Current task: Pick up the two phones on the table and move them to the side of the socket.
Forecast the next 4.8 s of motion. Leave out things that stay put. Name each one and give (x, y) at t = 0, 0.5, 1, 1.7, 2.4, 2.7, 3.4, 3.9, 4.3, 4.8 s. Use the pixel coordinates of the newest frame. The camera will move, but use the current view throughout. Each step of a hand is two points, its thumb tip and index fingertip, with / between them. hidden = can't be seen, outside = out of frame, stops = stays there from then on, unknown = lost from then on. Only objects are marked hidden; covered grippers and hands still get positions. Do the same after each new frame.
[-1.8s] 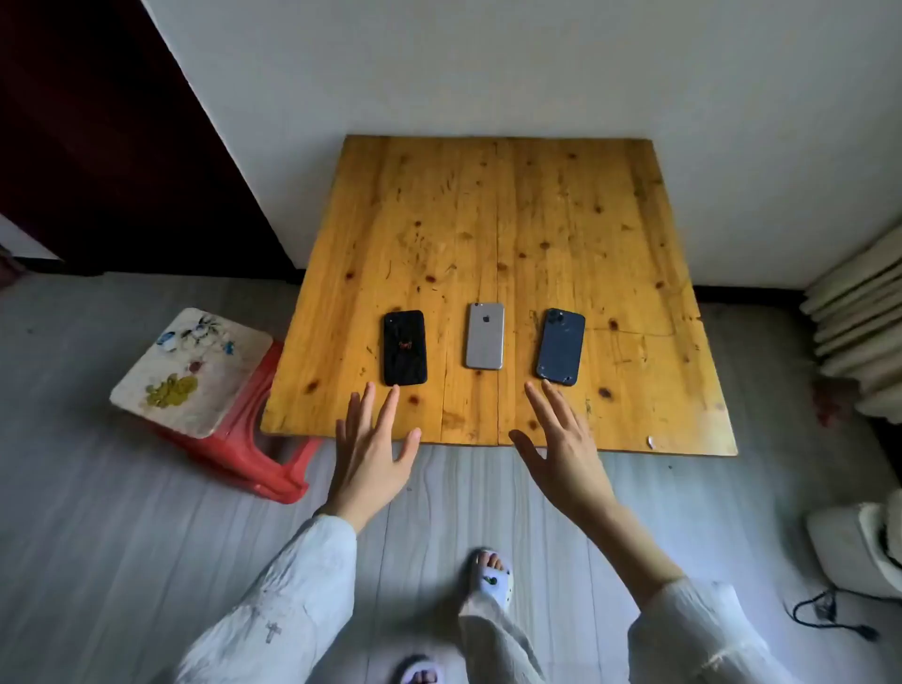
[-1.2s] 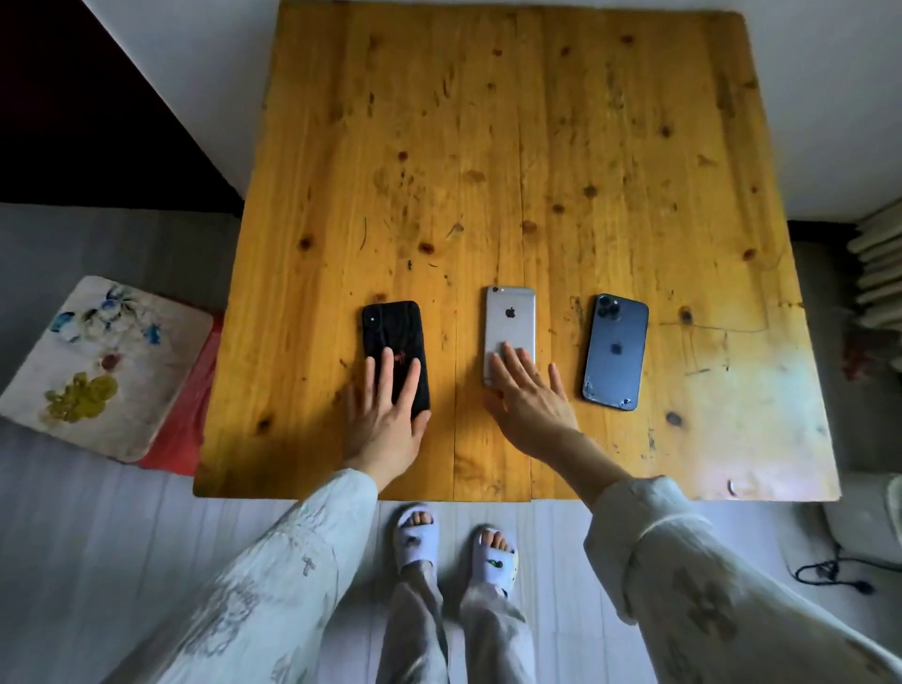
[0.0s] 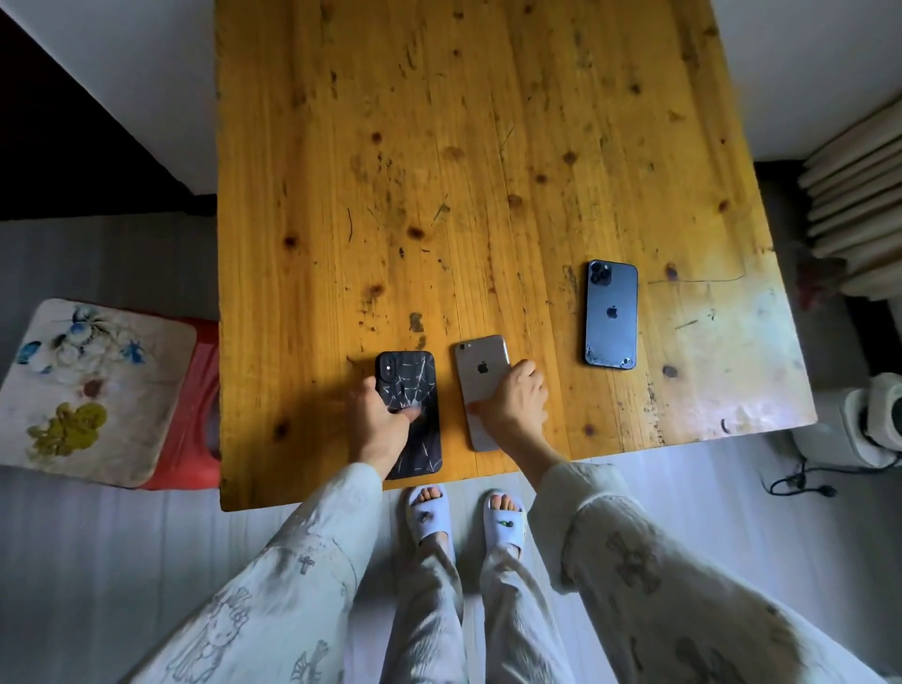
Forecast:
black phone with spider-web case: (410, 413) (436, 455) outside hidden hidden hidden hidden hidden outside outside
silver iPhone: (486, 392) (531, 460) outside hidden hidden hidden hidden hidden outside outside
left hand: (416, 410)/(376, 378) (428, 444)/(406, 411) outside unknown
right hand: (477, 405)/(512, 377) (548, 468)/(543, 453) outside unknown

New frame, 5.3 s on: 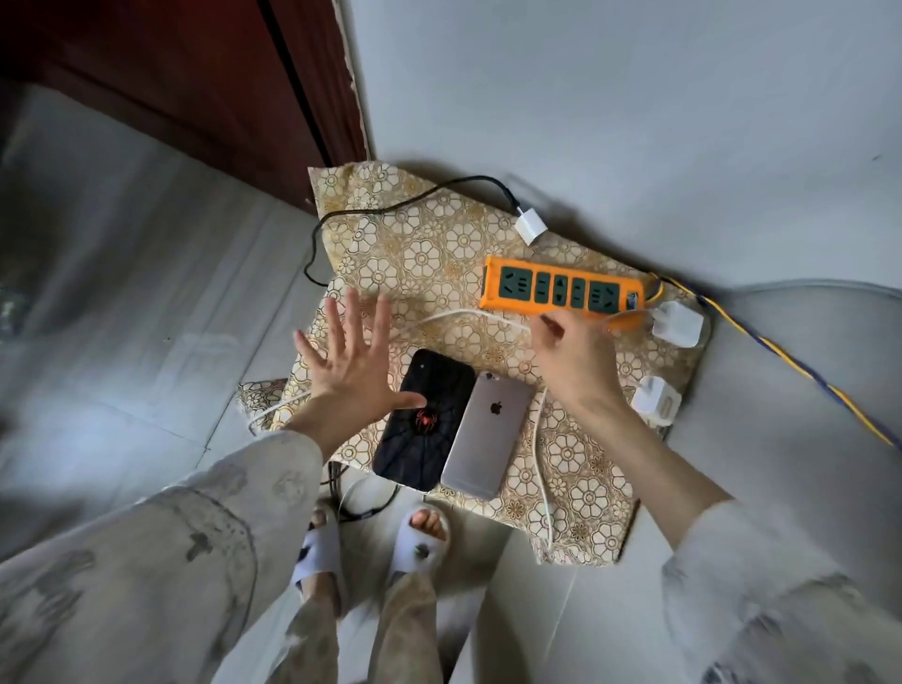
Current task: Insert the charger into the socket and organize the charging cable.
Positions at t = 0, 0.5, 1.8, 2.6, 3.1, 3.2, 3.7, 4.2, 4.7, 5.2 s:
small white charger plug: (530, 226) (523, 224) (532, 274) stops
black multi-head charging cable: (331, 216) (380, 214) (405, 216) (407, 238) (408, 239) (403, 236) (354, 230) (297, 314) (236, 328) outside
left hand: (430, 398)/(379, 288) (423, 405)/(377, 293) (427, 402)/(375, 295) (429, 398)/(375, 290) (429, 399)/(379, 291) (426, 396)/(378, 288) (378, 375)/(358, 320) (264, 382)/(231, 318) (160, 421)/(172, 427) outside
right hand: (532, 316)/(527, 327) (516, 225)/(535, 202) (520, 278)/(530, 289) (517, 274)/(534, 279) (517, 277)/(538, 279) (512, 276)/(537, 275) (403, 262)/(399, 225) (311, 302)/(306, 305) (356, 321)/(345, 281) outside/(103, 666)

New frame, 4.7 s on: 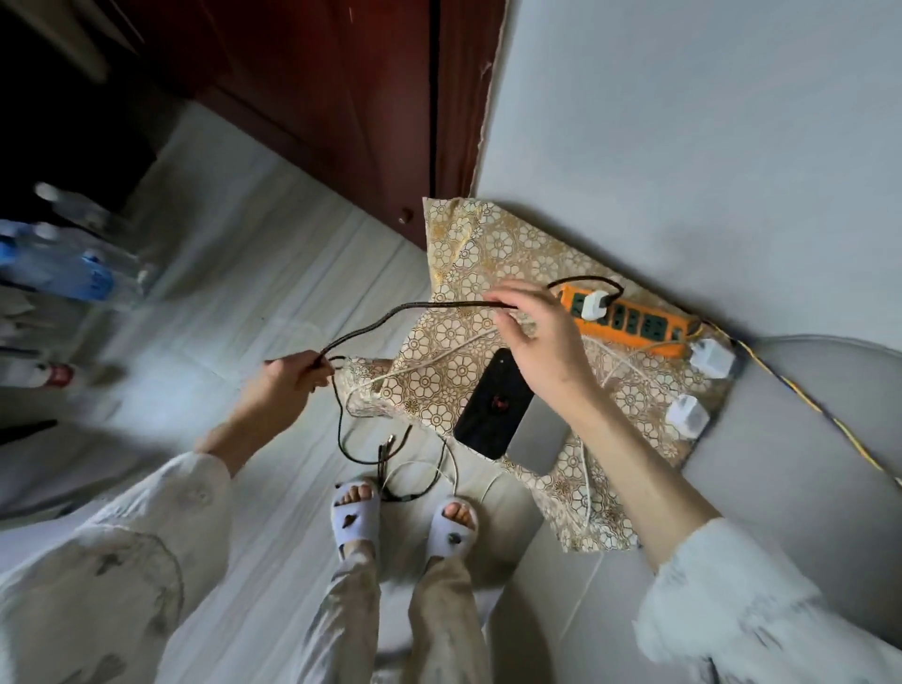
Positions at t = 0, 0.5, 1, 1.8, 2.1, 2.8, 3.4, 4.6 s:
black multi-head charging cable: (402, 307) (314, 456) outside hidden hidden hidden hidden hidden
left hand: (321, 368)/(326, 374) (288, 379)/(297, 403) (231, 679)/(285, 570) unknown
right hand: (494, 312)/(487, 285) (325, 543)/(327, 499) (235, 525)/(215, 565) outside unknown

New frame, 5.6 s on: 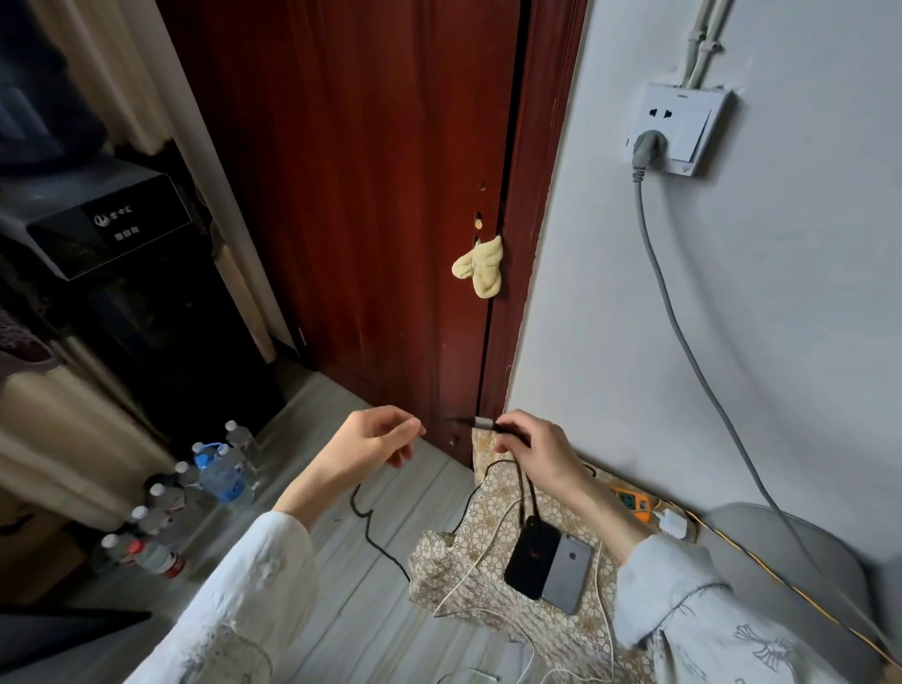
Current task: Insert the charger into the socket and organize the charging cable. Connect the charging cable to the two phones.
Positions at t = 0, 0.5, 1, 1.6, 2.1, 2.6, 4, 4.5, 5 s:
black phone with spider-web case: (533, 557) (533, 557) (533, 557) (533, 557) (533, 557) (533, 557) (538, 553) (519, 546) (518, 547)
black multi-head charging cable: (458, 422) (444, 450) (471, 445) (445, 489) (469, 475) (471, 528) (464, 596) (469, 582) (469, 583)
left hand: (419, 416)/(426, 434) (437, 454)/(445, 455) (431, 451)/(439, 444) (435, 399)/(443, 395) (460, 462)/(466, 441) (474, 524)/(486, 514) (471, 575)/(477, 566) (482, 552)/(486, 547) (480, 552)/(484, 549)
right hand: (496, 434)/(490, 429) (491, 413)/(487, 438) (467, 412)/(462, 411) (466, 443)/(457, 459) (474, 431)/(478, 441) (523, 491)/(518, 491) (519, 555)/(511, 542) (509, 529)/(501, 525) (503, 531)/(494, 527)

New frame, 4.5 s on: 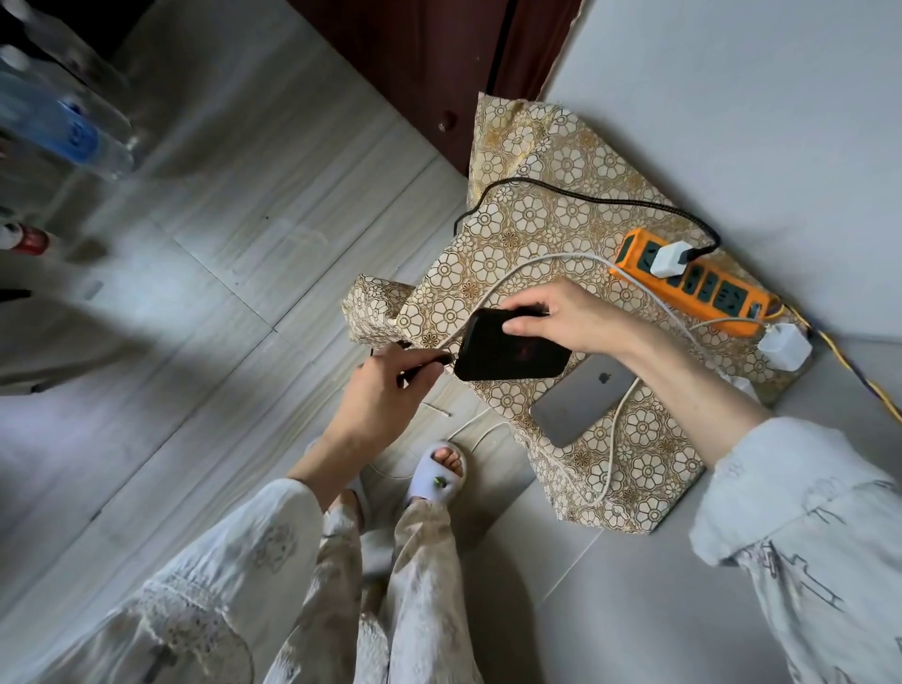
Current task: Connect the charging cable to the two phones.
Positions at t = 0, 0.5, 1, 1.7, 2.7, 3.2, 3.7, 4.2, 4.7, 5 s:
black phone with spider-web case: (513, 346) (510, 350) (500, 383) (523, 364) (492, 306) (492, 309) (502, 303) stops
black multi-head charging cable: (420, 367) (419, 368) (413, 403) (360, 387) (368, 360) stops
large white charger plug: (784, 346) (784, 346) (784, 346) (784, 346) (784, 346) (784, 346) (784, 346) (791, 335) (766, 336) (777, 329)
left hand: (438, 362)/(449, 350) (435, 360)/(445, 353) (426, 398)/(432, 397) (333, 397)/(333, 392) (424, 430)/(441, 429) (465, 374)/(435, 311) (481, 362)/(446, 306) (556, 370)/(574, 295) (531, 374)/(577, 298) (535, 374)/(581, 299)
right hand: (501, 324)/(488, 310) (490, 328)/(475, 314) (469, 365)/(458, 346) (488, 344)/(476, 329) (457, 306)/(441, 297) (478, 319)/(468, 281) (525, 342)/(528, 297) (755, 363)/(782, 325) (759, 343)/(788, 330) (758, 345)/(794, 316)

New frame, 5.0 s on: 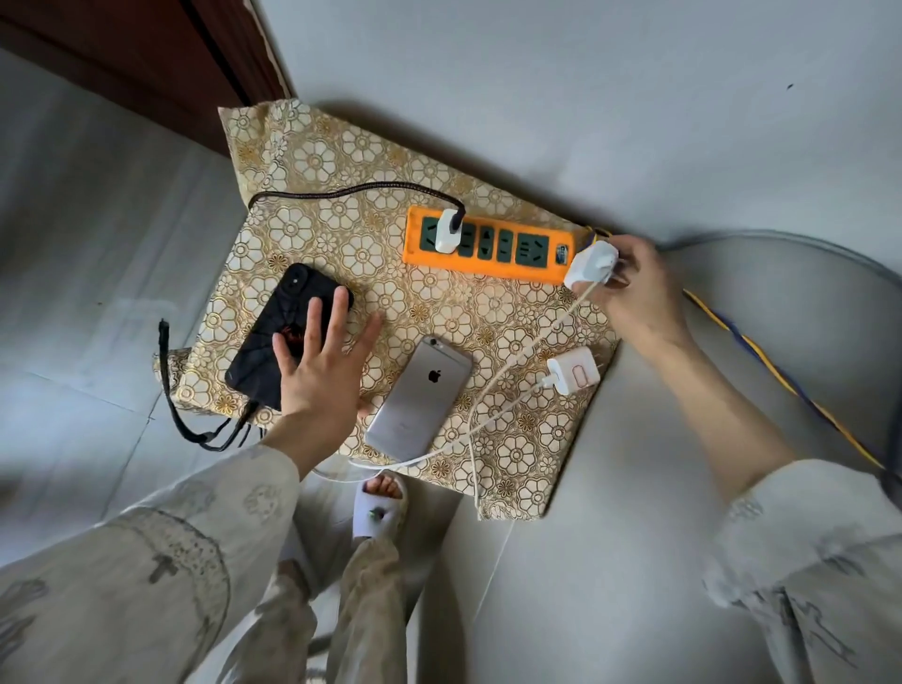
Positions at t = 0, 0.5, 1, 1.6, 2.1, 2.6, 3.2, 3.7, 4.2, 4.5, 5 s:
large white charger plug: (592, 265) (513, 228) (500, 233) (490, 235) stops
white charging cable: (489, 384) (489, 384) (489, 384) (489, 384) (489, 384) (450, 426) (440, 465) (336, 519) hidden hidden hidden
left hand: (364, 396)/(373, 303) (352, 392)/(371, 302) (358, 394)/(370, 302) (354, 396)/(370, 301) (369, 390)/(377, 307) (393, 496)/(405, 468) (425, 495)/(436, 463) (340, 517)/(357, 520) unknown
right hand: (569, 291)/(596, 248) (505, 257)/(521, 199) (497, 263)/(504, 201) (490, 262)/(491, 206) (475, 419)/(472, 418) (448, 457)/(475, 444) (439, 448)/(437, 459) (469, 498)/(446, 480) outside unknown

